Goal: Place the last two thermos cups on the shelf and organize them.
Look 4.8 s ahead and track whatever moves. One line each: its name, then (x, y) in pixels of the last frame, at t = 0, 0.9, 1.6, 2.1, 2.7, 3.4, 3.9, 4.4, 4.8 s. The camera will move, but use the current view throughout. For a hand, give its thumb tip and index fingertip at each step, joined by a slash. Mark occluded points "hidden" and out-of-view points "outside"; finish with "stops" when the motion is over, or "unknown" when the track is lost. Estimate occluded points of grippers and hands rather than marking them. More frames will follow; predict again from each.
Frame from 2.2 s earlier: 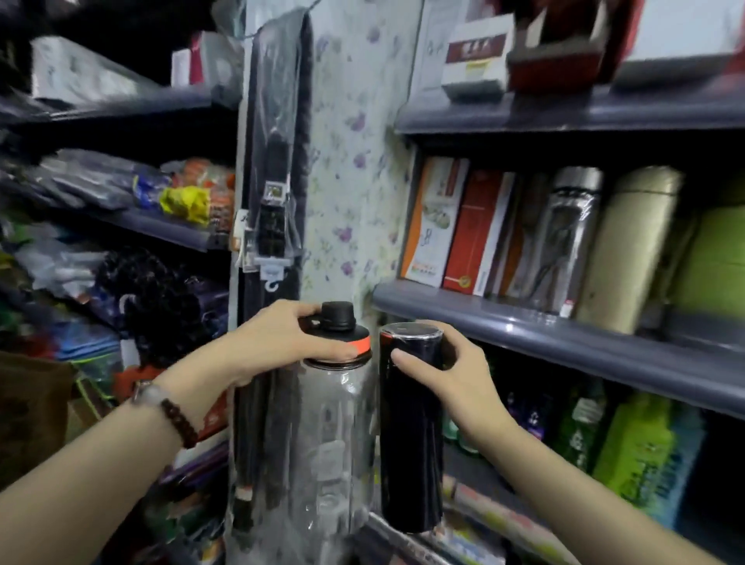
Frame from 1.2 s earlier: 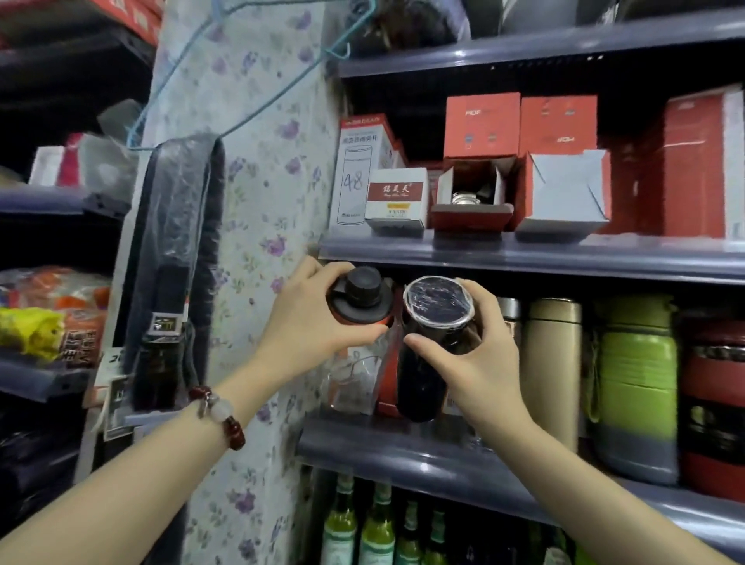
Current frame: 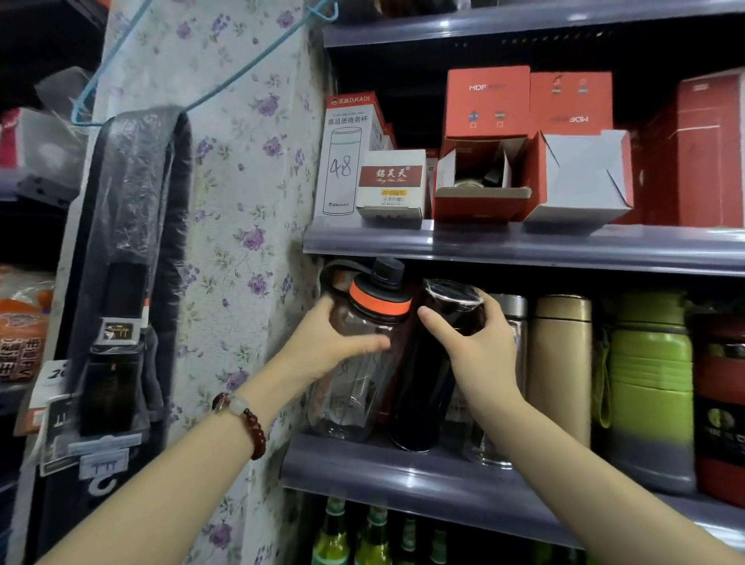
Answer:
dark navy thermos: (431, 365) (421, 365) (416, 365) stops
left hand: (394, 347)/(360, 291) (366, 323)/(317, 301) (368, 340)/(326, 304) (365, 390)/(311, 335) (377, 397)/(312, 333) (357, 402)/(316, 344) (356, 418)/(332, 379) (354, 416)/(337, 378) (385, 387)/(357, 337)
right hand: (420, 310)/(454, 288) (407, 300)/(443, 287) (403, 365)/(443, 321) (403, 406)/(436, 366) (391, 411)/(425, 369) (393, 412)/(425, 364) (390, 408)/(422, 370) (391, 409)/(427, 371) (463, 414)/(472, 382)

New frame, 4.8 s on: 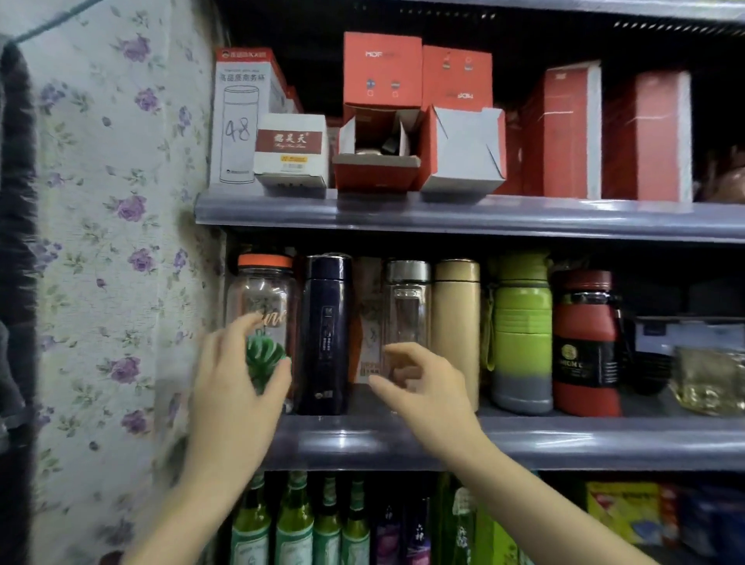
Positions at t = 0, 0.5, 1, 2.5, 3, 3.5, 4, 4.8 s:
clear glass bottle with silver lid: (407, 328) (408, 336) (405, 337) (410, 339) (407, 340) (398, 339) stops
left hand: (293, 357)/(262, 310) (446, 364)/(378, 326) (426, 371)/(395, 341) (425, 384)/(399, 349) (432, 383)/(392, 339) (413, 375)/(381, 334) (405, 379)/(377, 339) (564, 367)/(522, 336)
right hand: (369, 373)/(378, 344) (448, 357)/(481, 334) (449, 364)/(470, 339) (453, 381)/(464, 346) (452, 381)/(460, 347) (441, 376)/(453, 342) (435, 380)/(453, 344) (609, 343)/(631, 323)

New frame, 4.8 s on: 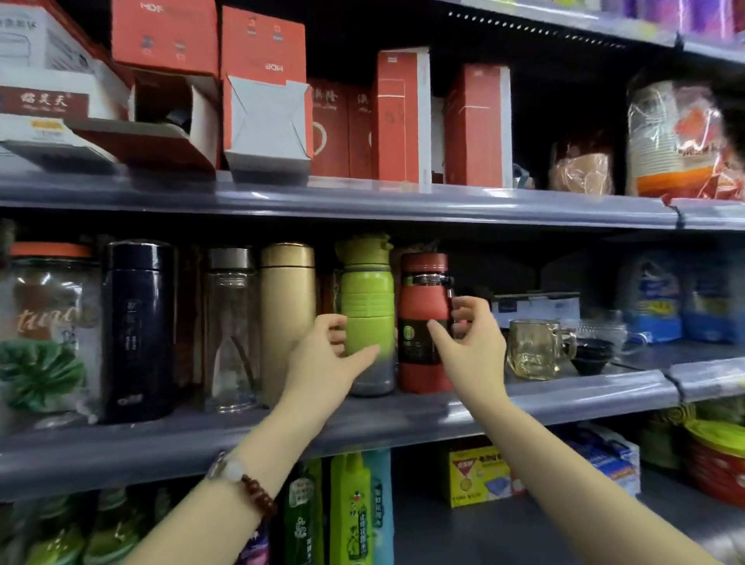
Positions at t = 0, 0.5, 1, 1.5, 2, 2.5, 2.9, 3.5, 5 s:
green and grey sport bottle: (368, 315) (365, 314) (364, 316) (367, 317) (367, 316) (369, 316) (357, 318) (351, 317) (337, 317)
red bottle with black label: (425, 323) (429, 322) (440, 322) (437, 322) (439, 322) (442, 320) (430, 322) stops
left hand: (379, 348)/(351, 319) (408, 337)/(341, 315) (382, 352)/(346, 306) (403, 350)/(349, 300) (408, 351)/(360, 315) (410, 360)/(360, 313) (398, 359)/(357, 323) (387, 364)/(356, 333) (391, 358)/(352, 347)
right hand: (430, 321)/(452, 301) (411, 348)/(444, 328) (442, 352)/(439, 326) (430, 359)/(429, 329) (431, 362)/(428, 330) (435, 366)/(430, 330) (424, 368)/(421, 332) (418, 370)/(418, 336) (418, 366)/(436, 337)

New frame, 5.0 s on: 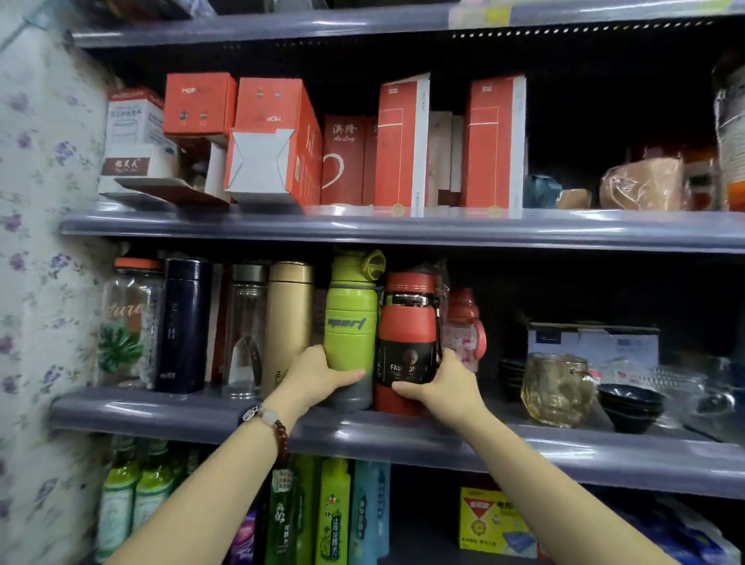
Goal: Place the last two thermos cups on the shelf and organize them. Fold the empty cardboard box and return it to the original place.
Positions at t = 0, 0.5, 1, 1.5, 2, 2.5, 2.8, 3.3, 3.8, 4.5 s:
left hand: (368, 375)/(343, 359) (303, 403)/(297, 396) outside unknown
right hand: (393, 387)/(427, 360) (368, 416)/(372, 400) outside unknown

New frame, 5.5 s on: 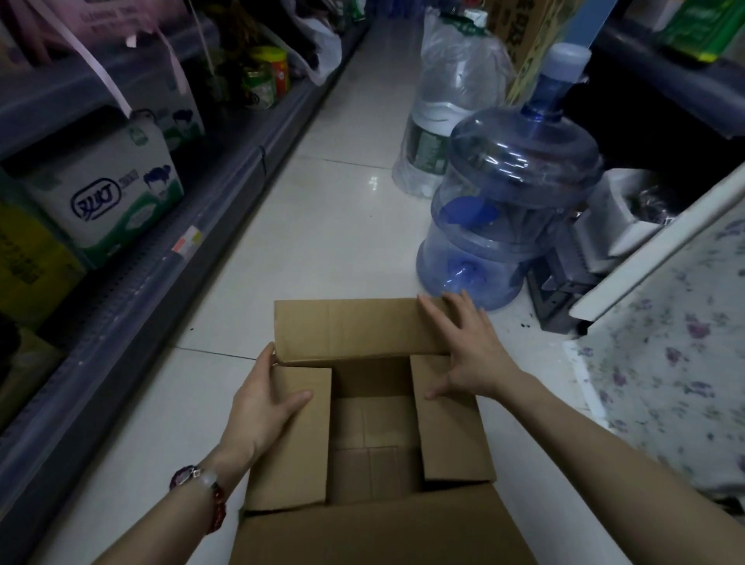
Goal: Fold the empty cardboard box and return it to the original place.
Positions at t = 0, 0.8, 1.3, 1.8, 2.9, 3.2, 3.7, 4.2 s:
brown cardboard box: (372, 431) outside outside outside (354, 407) hidden hidden hidden
left hand: (314, 389)/(285, 338) (301, 402)/(314, 370) (316, 432)/(331, 402) (303, 393)/(335, 396) (305, 380)/(308, 358) (235, 185)/(252, 171) unknown
right hand: (418, 391)/(424, 290) (452, 436)/(440, 389) outside/(421, 471) (441, 438)/(456, 391) (425, 369)/(450, 334) (512, 230)/(527, 188) unknown

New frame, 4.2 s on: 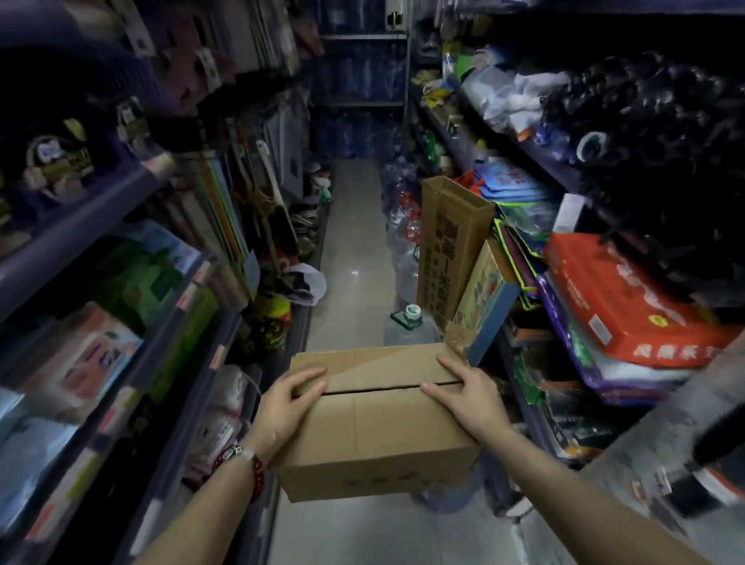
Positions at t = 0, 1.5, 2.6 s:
brown cardboard box: (372, 416) (340, 248) (340, 332)
left hand: (328, 383)/(330, 368) (320, 245)/(325, 231) (324, 330)/(325, 325)
right hand: (423, 382)/(437, 354) (362, 245)/(370, 240) (355, 330)/(364, 323)

